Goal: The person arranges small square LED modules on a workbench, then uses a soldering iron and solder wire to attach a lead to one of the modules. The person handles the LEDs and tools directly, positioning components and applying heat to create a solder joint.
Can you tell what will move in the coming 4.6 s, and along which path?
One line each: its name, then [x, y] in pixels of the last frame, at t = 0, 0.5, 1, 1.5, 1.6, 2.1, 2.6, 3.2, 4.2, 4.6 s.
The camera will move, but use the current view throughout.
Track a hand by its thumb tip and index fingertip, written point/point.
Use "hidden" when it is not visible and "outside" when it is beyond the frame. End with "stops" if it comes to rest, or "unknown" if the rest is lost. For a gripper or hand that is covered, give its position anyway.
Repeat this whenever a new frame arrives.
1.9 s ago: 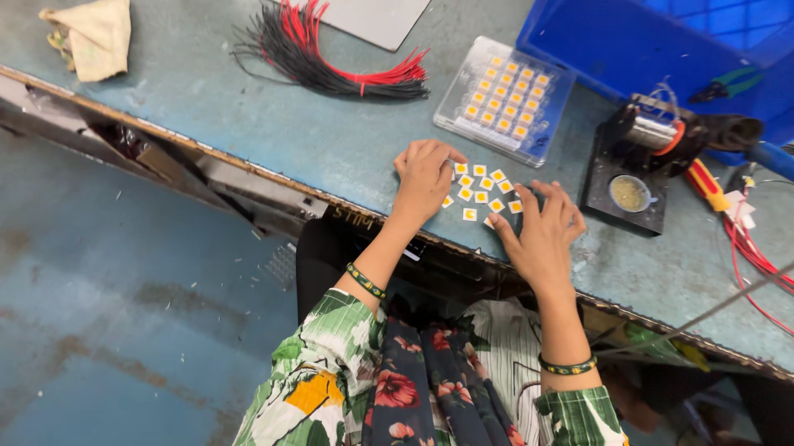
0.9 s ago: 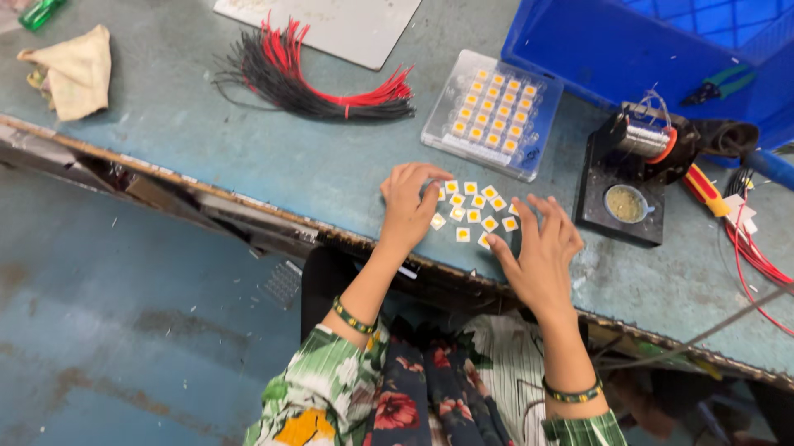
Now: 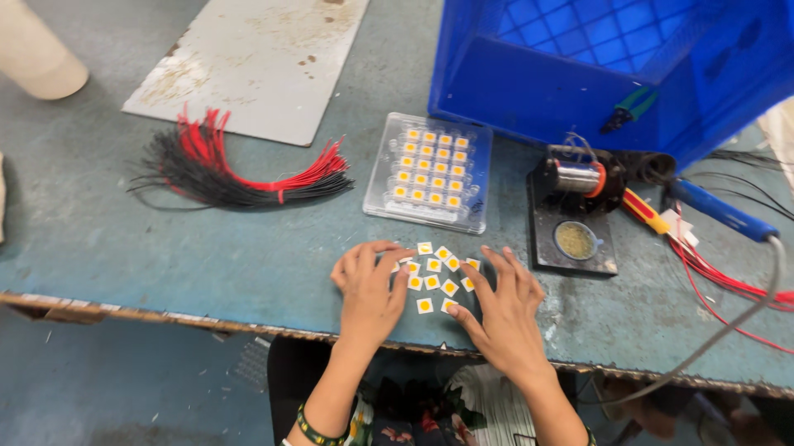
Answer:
blue soldering iron: [707, 204] [707, 204] [707, 204] [707, 204] [707, 204] [707, 204] [694, 203] [777, 287] [695, 325] [690, 325]
length of solder wire: [576, 141] [576, 141] [576, 141] [576, 141] [576, 141] [576, 141] [576, 141] [576, 141] [576, 141] [554, 148]
left hand: [406, 273]/[411, 255] [407, 274]/[406, 257] [403, 270]/[404, 256] [400, 266]/[389, 235] [421, 277]/[398, 232] [471, 286]/[445, 235] [442, 263]/[441, 239] [448, 265]/[446, 247] [514, 191]/[514, 176] [544, 133]/[548, 131]
right hand: [448, 310]/[462, 267] [518, 290]/[515, 277] [496, 292]/[498, 279] [494, 294]/[497, 280] [495, 293]/[497, 280] [498, 293]/[498, 279] [649, 203]/[699, 191] outside/[762, 286] [678, 326]/[672, 314] [659, 333]/[658, 319]

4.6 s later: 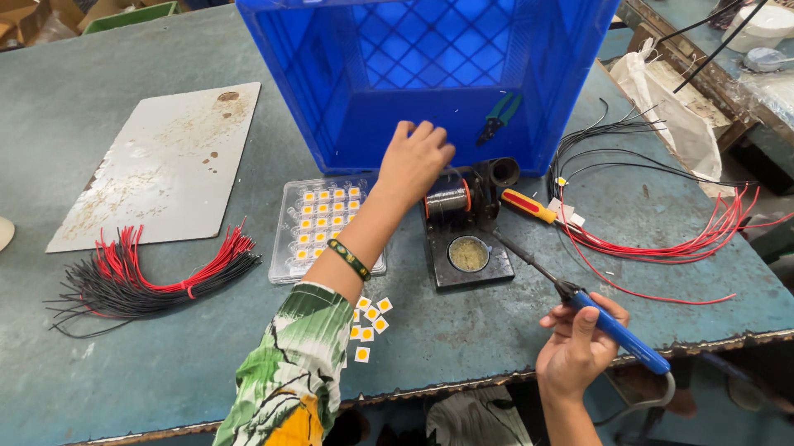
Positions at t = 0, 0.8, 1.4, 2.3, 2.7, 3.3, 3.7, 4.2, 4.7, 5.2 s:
length of solder wire: [448, 167] [416, 140] [436, 156] [399, 136] [396, 138] [382, 131] [361, 202] [410, 190] [398, 117] [374, 132]
left hand: [440, 155]/[442, 153] [404, 123]/[406, 124] [433, 125]/[428, 126] [389, 131]/[397, 133] [378, 123]/[385, 123] [348, 120]/[358, 115] [295, 139]/[299, 135] [412, 187]/[408, 183] [374, 115]/[385, 116] [337, 108]/[346, 109]

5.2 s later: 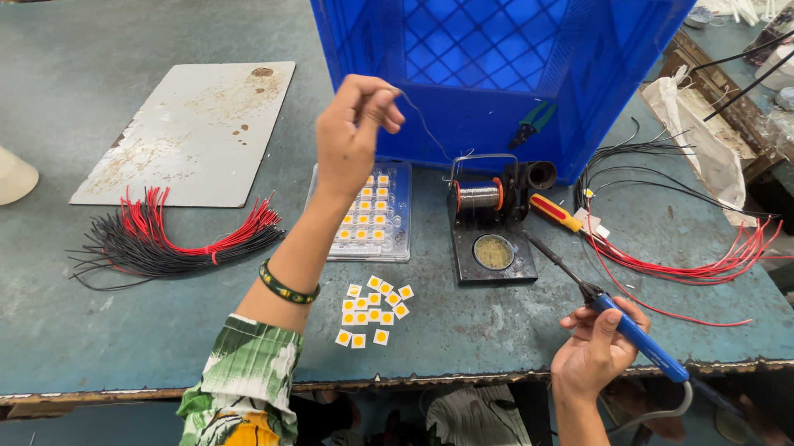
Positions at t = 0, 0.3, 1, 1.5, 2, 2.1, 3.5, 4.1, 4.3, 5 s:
blue soldering iron: [607, 306] [625, 295] [563, 174] stops
length of solder wire: [422, 121] [448, 184] [421, 227] [419, 260] [491, 300] [493, 301] [476, 241] [308, 302] [323, 368] [224, 419]
left hand: [386, 93]/[393, 96] [431, 191]/[435, 186] [397, 237]/[397, 230] [364, 323]/[376, 322] [426, 378]/[426, 367] [428, 372]/[429, 351] [400, 137]/[402, 138] [269, 237]/[289, 230] [252, 290]/[264, 282] [20, 433]/[28, 418]
right hand: [614, 315]/[618, 303] [631, 297]/[636, 290] [542, 177]/[591, 141] [490, 249]/[465, 239] [531, 235]/[521, 230] [534, 238]/[523, 235] [482, 261]/[472, 260] [436, 364]/[426, 376] [402, 430]/[399, 445] [455, 396]/[445, 396]

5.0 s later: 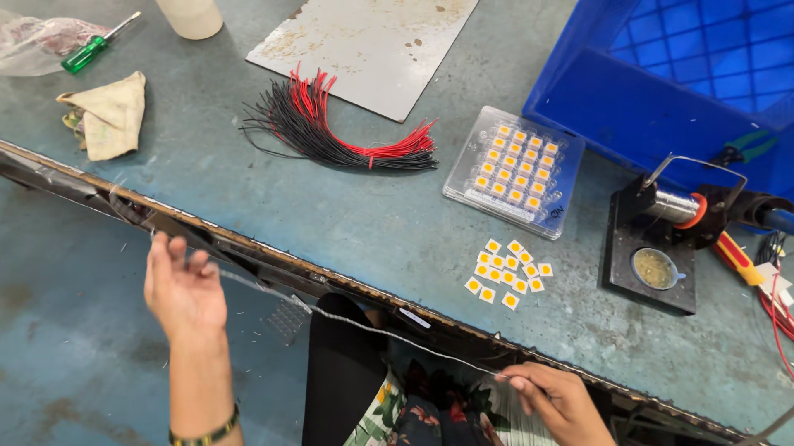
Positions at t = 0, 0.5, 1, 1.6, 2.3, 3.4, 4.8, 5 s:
length of solder wire: [310, 308] [319, 228] [265, 224] [289, 267] [401, 231] [338, 206] [341, 214] [338, 213]
left hand: [154, 247]/[161, 237] [203, 108]/[208, 106] [213, 105]/[216, 104] [211, 120]/[215, 117] [354, 142]/[343, 128] [481, 310]/[483, 304] [462, 300]/[463, 288] [461, 296]/[460, 287]
right hand: [514, 382]/[502, 378] [504, 340]/[495, 333] [360, 370]/[369, 312] [392, 368]/[384, 364] [507, 338]/[500, 329] [532, 326]/[532, 323] [757, 316]/[766, 309] [774, 260]/outside

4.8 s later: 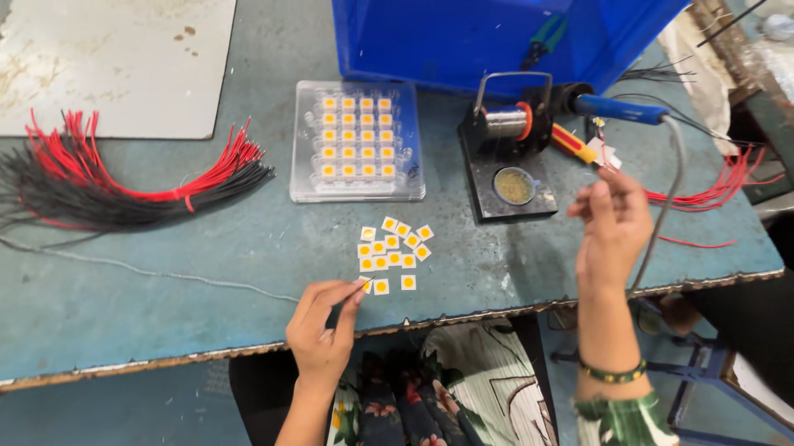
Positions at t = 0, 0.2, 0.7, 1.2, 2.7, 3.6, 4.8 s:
blue soldering iron: [610, 108] [610, 108] [613, 103] [654, 199] [534, 244] [539, 236] [525, 241]
length of solder wire: [174, 275] [171, 276] [152, 271] [159, 255] [223, 225] stops
left hand: [360, 292]/[355, 281] [358, 289]/[351, 280] [359, 283]/[353, 277] [376, 242]/[373, 236] [418, 237]/[413, 231] stops
right hand: [597, 184]/[602, 174] [593, 129]/[619, 112] [583, 95]/[602, 96] [628, 193]/[644, 186] [542, 258]/[554, 236] [554, 258]/[562, 230] [537, 261]/[544, 230]

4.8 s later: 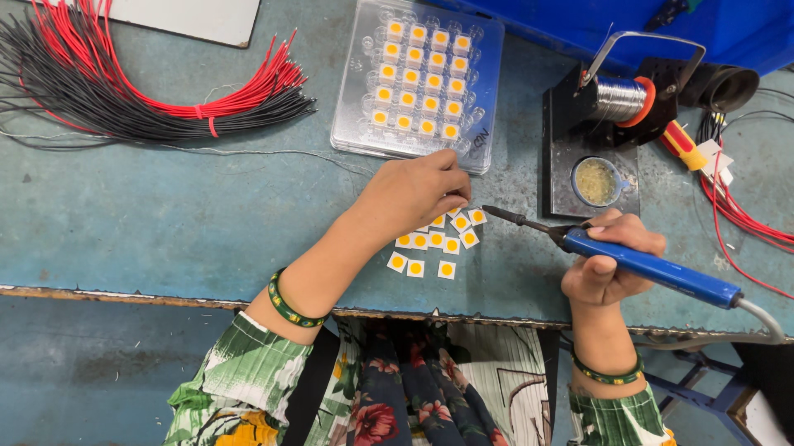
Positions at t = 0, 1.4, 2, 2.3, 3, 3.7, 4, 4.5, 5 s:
blue soldering iron: [610, 254] [631, 254] [634, 253] [635, 253] [634, 260] [617, 264] [610, 266] [641, 262] [620, 263]
left hand: [465, 205]/[460, 196] [461, 199]/[456, 192] [453, 218]/[451, 209] [459, 219]/[457, 209] [465, 216]/[462, 207] [464, 217]/[461, 208] [464, 216]/[461, 208] [456, 205]/[450, 198] [455, 214]/[452, 207]
right hand: [600, 268]/[613, 232] [630, 269]/[643, 236] [631, 269]/[645, 235] [630, 270]/[643, 235] [632, 277]/[640, 242] [608, 283]/[620, 243] [598, 285]/[611, 246] [654, 283]/[658, 249] [616, 283]/[624, 244]

